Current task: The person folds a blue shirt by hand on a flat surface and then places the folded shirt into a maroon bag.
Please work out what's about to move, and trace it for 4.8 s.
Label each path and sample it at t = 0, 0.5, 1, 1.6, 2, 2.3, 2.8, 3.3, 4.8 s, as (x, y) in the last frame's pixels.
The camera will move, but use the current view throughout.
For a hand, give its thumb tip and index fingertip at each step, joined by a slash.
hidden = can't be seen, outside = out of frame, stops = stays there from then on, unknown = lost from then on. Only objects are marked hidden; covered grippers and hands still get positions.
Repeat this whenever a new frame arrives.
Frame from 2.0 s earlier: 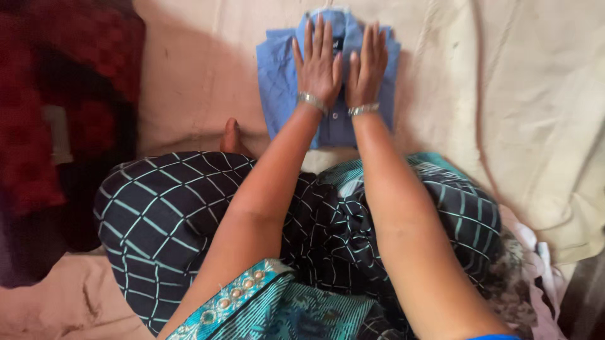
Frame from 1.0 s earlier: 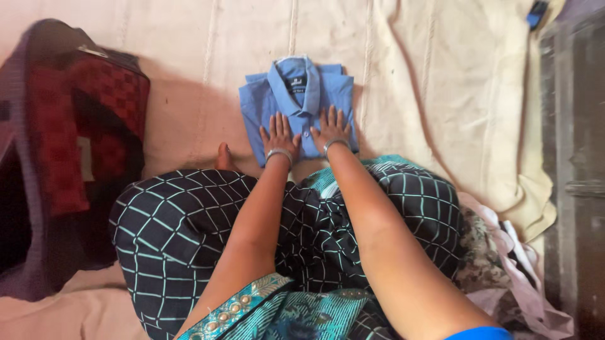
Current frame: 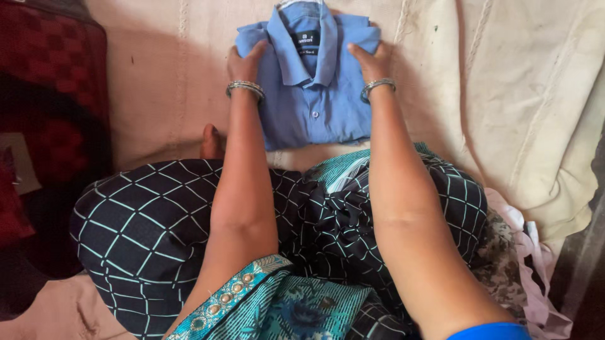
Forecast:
blue collared shirt: (310, 80) (328, 37) (307, 87) (309, 80) stops
left hand: (261, 43)/(238, 46) (258, 52)/(251, 38) (273, 105)/(267, 95) (314, 93)/(300, 64) (319, 94)/(305, 64) (315, 96)/(302, 67) (314, 51)/(295, 19) (279, 45)/(241, 31) (318, 104)/(305, 71)
right hand: (350, 48)/(360, 41) (386, 56)/(391, 42) (376, 109)/(368, 96) (312, 67)/(325, 35) (317, 59)/(339, 29) (320, 79)/(339, 55) (324, 78)/(337, 54) (321, 79)/(335, 55) (330, 72)/(350, 46)

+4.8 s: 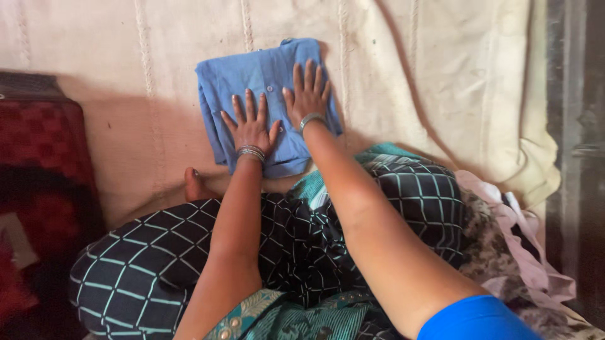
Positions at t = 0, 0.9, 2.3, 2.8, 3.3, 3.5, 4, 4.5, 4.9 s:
blue collared shirt: (268, 106) (268, 106) (261, 97) (263, 98) (262, 94) (265, 97) (277, 102) (284, 109) (284, 109)
left hand: (280, 123)/(261, 95) (279, 147)/(262, 130) (234, 120)/(208, 127) (232, 102)/(205, 107) (234, 93)/(217, 94) (236, 95)/(228, 88) (192, 124)/(205, 102) (274, 110)/(254, 85) (239, 105)/(207, 97)
right hand: (286, 91)/(299, 64) (290, 143)/(303, 119) (300, 105)/(323, 103) (305, 85)/(303, 85) (313, 64)/(301, 64) (301, 80)/(295, 77) (361, 84)/(345, 67) (275, 101)/(290, 69) (306, 83)/(331, 67)

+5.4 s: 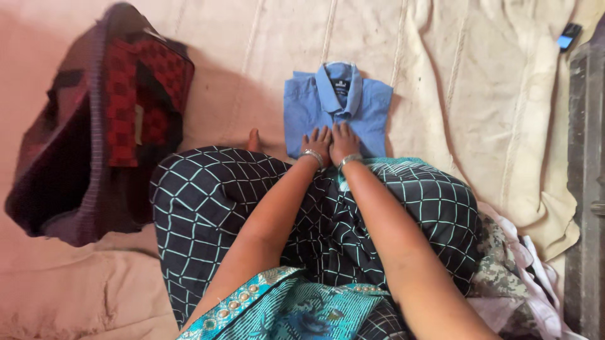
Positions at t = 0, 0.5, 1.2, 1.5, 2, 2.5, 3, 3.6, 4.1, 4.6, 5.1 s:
maroon bag with red checks: (102, 127) (102, 127) (139, 105) (153, 103) (160, 97) (159, 88) (149, 89) (134, 90) (142, 102) stops
left hand: (328, 144)/(324, 124) (274, 96)/(248, 70) (226, 71)/(229, 72) (251, 85)/(247, 90) (195, 125)/(208, 110) (141, 62)/(114, 32) (88, 41)/(57, 34) (158, 59)/(142, 52) (313, 122)/(294, 117) (317, 127)/(300, 127) (321, 120)/(317, 113)
right hand: (332, 142)/(338, 122) (334, 152)/(340, 130) (339, 153)/(343, 133) (300, 129)/(311, 105) (197, 118)/(176, 86) (211, 107)/(221, 101) (186, 96)/(191, 86) (305, 94)/(307, 84) (372, 125)/(402, 120) (362, 124)/(380, 134) (353, 121)/(360, 103)

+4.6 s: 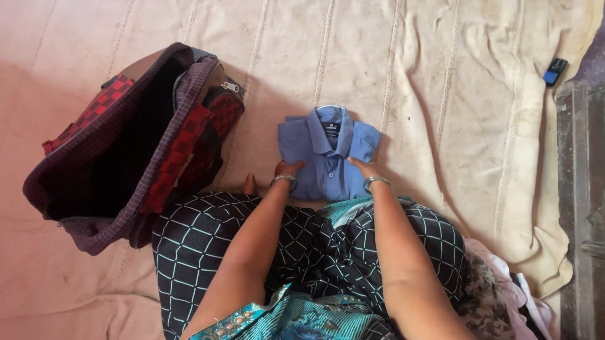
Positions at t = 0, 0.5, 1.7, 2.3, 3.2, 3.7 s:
blue collared shirt: (328, 156) (331, 146) (192, 145) (167, 131) (199, 152) (202, 152)
left hand: (305, 163)/(289, 162) (308, 158)/(304, 151) (200, 170)/(202, 166) (135, 155)/(130, 141) (156, 176)/(156, 174) (197, 183)/(191, 159)
right hand: (348, 159)/(368, 167) (338, 160)/(345, 142) (202, 137)/(189, 141) (190, 116)/(187, 115) (205, 100)/(198, 80) (220, 146)/(210, 140)

